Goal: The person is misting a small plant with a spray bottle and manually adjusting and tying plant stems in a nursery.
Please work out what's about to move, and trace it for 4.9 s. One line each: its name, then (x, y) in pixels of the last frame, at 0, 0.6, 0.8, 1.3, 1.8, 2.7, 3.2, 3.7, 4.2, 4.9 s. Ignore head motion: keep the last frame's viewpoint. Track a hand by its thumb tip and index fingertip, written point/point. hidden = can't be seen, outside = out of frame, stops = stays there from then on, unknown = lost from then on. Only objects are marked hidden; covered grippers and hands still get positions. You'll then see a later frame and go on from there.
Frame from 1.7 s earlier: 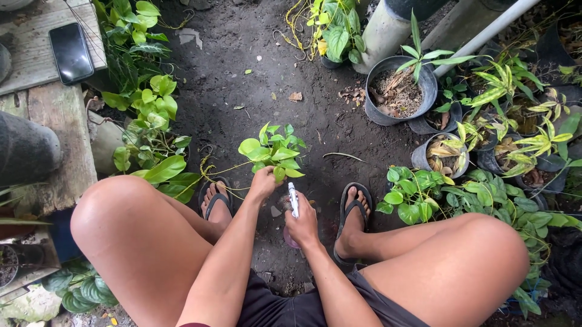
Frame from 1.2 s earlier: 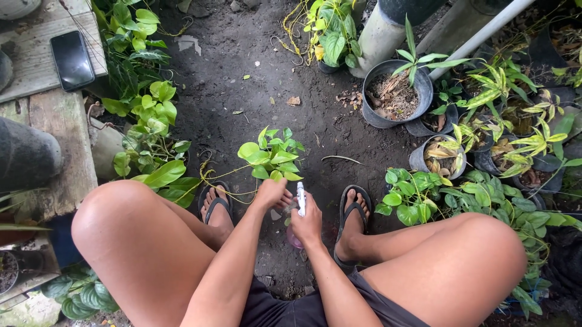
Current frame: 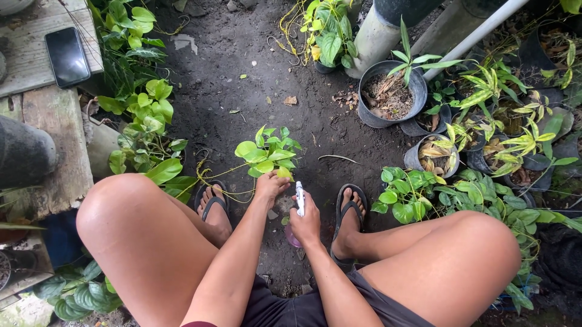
purple spray bottle with white nozzle: (298, 213) (299, 214) (291, 217) (293, 214) (303, 211) (287, 218) (291, 216) (292, 216) (291, 216) (294, 213)
small potted pothos plant: (270, 157) (270, 157) (270, 157) (269, 160) (278, 167) (282, 162) stops
left hand: (290, 179)/(282, 173) (228, 169)/(233, 174) (246, 181)/(248, 180) (259, 186)/(260, 185) (297, 193)/(299, 195) (274, 181)/(266, 176) (275, 175)/(273, 177) (278, 180)/(273, 175) (259, 171)/(259, 174) (290, 165)/(285, 175)
right hand: (295, 211)/(297, 191) (293, 213)/(292, 192) (285, 217)/(282, 195) (288, 215)/(286, 194) (299, 207)/(298, 188) (281, 216)/(282, 200) (286, 213)/(288, 195) (287, 214)/(287, 196) (286, 213)/(287, 195) (290, 210)/(291, 193)

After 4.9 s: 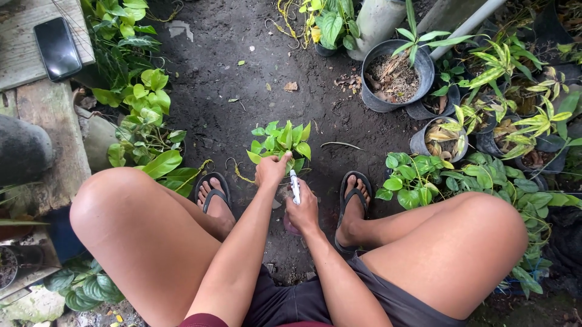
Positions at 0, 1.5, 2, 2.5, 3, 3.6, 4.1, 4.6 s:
purple spray bottle with white nozzle: (295, 202) (295, 201) (295, 201) (284, 205) (280, 206) (281, 206) (283, 206) (281, 201)
left hand: (289, 153)/(284, 164) (280, 157)/(278, 157) (285, 171)/(281, 151) (261, 164)/(243, 157) (269, 165)/(262, 155) (267, 171)/(259, 161) (269, 162)/(266, 160) (245, 146)/(249, 136)
right hand: (290, 199)/(291, 182) (291, 198)/(290, 181) (291, 199)/(290, 180) (279, 204)/(278, 185) (273, 204)/(273, 184) (276, 204)/(275, 185) (279, 203)/(278, 184) (276, 201)/(271, 185)

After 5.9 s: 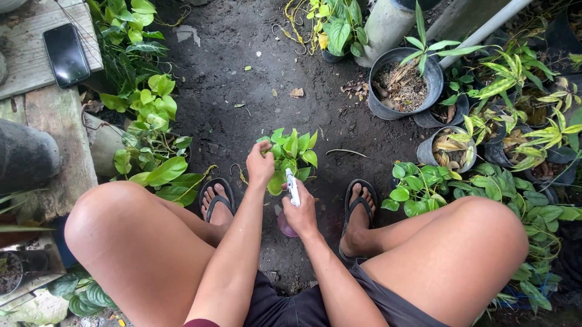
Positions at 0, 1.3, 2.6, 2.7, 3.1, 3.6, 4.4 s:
purple spray bottle with white nozzle: (293, 203) (292, 202) (291, 189) stops
left hand: (269, 156)/(268, 143) (260, 147)/(253, 144) (280, 147)/(275, 144) (281, 145)/(276, 146) (279, 141)/(279, 146) (281, 143)/(276, 134) (279, 135)/(278, 140)
right hand: (287, 201)/(283, 187) (285, 203)/(279, 189) (284, 188)/(279, 172) (284, 188)/(280, 170) (286, 187)/(281, 171) stops

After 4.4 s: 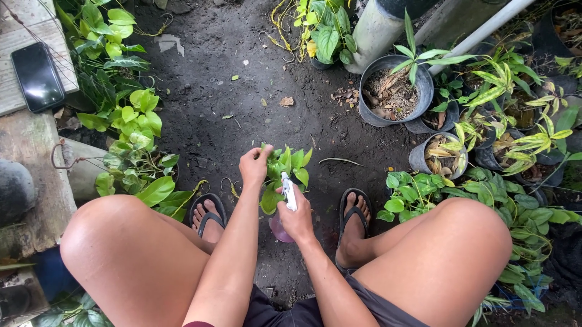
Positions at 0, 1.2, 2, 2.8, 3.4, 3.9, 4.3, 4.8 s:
purple spray bottle with white nozzle: (288, 207) (293, 210) (302, 209) (304, 209) stops
left hand: (271, 149)/(270, 153) (285, 171)/(282, 157) (290, 154)/(287, 168) (295, 151)/(290, 159) (298, 142)/(292, 170) (285, 162)/(282, 145) (284, 161)/(281, 155) (294, 149)/(293, 151)
right hand: (282, 206)/(277, 192) (287, 208)/(283, 196) (296, 207)/(294, 193) (299, 206)/(297, 193) (305, 205)/(303, 193) (299, 204)/(296, 191) stops

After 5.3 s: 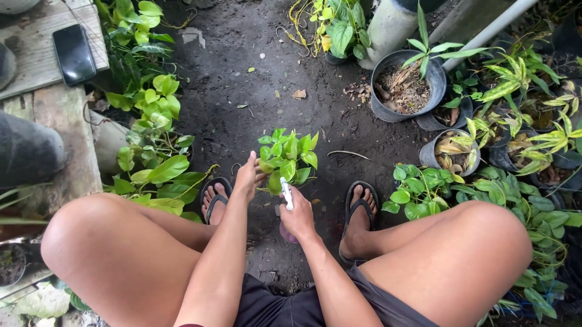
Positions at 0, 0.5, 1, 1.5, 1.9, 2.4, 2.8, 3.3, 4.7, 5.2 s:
purple spray bottle with white nozzle: (288, 208) (282, 210) (307, 210) (318, 209) (319, 209) (319, 210) (319, 208) (314, 202) (297, 191) (295, 194)
left hand: (253, 151)/(264, 159) (270, 170)/(268, 166) (268, 175)/(272, 182) (302, 174)/(306, 177) (292, 170)/(297, 172) (307, 172)/(306, 176) (313, 169)/(311, 173) (283, 146)/(293, 158) (279, 156)/(281, 157) (279, 158)/(281, 160)
right hand: (284, 206)/(283, 190) (277, 207)/(279, 187) (303, 207)/(302, 198) (315, 201)/(322, 185) (315, 204)/(319, 188) (315, 203)/(318, 188) (317, 203)/(320, 187) (310, 198)/(310, 185) (291, 188)/(288, 181) (291, 192)/(289, 184)

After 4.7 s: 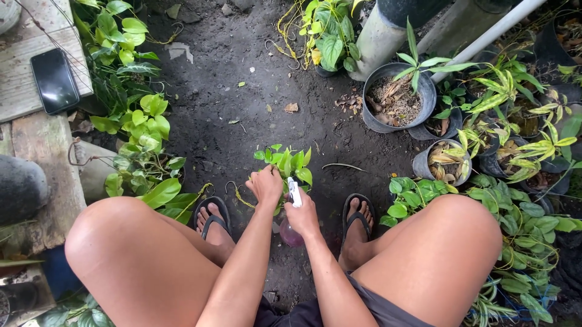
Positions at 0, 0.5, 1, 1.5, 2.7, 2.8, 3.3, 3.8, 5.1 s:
purple spray bottle with white nozzle: (295, 208) (293, 211) (295, 211) (297, 211) (278, 220) (277, 220) (273, 218) (274, 216) (299, 218)
left hand: (274, 171)/(276, 171) (274, 172)/(276, 174) (284, 175)/(280, 173) (279, 172)/(278, 172) (260, 170)/(255, 167) (255, 168)/(254, 168) (244, 164)/(252, 164) (266, 166)/(265, 168) (258, 198)/(260, 204)
right hand: (288, 205)/(285, 198) (288, 209)/(285, 200) (290, 210)/(287, 201) (293, 208)/(290, 197) (270, 220)/(265, 207) (268, 220)/(264, 208) (265, 218)/(261, 202) (266, 214)/(262, 204) (293, 216)/(296, 198)

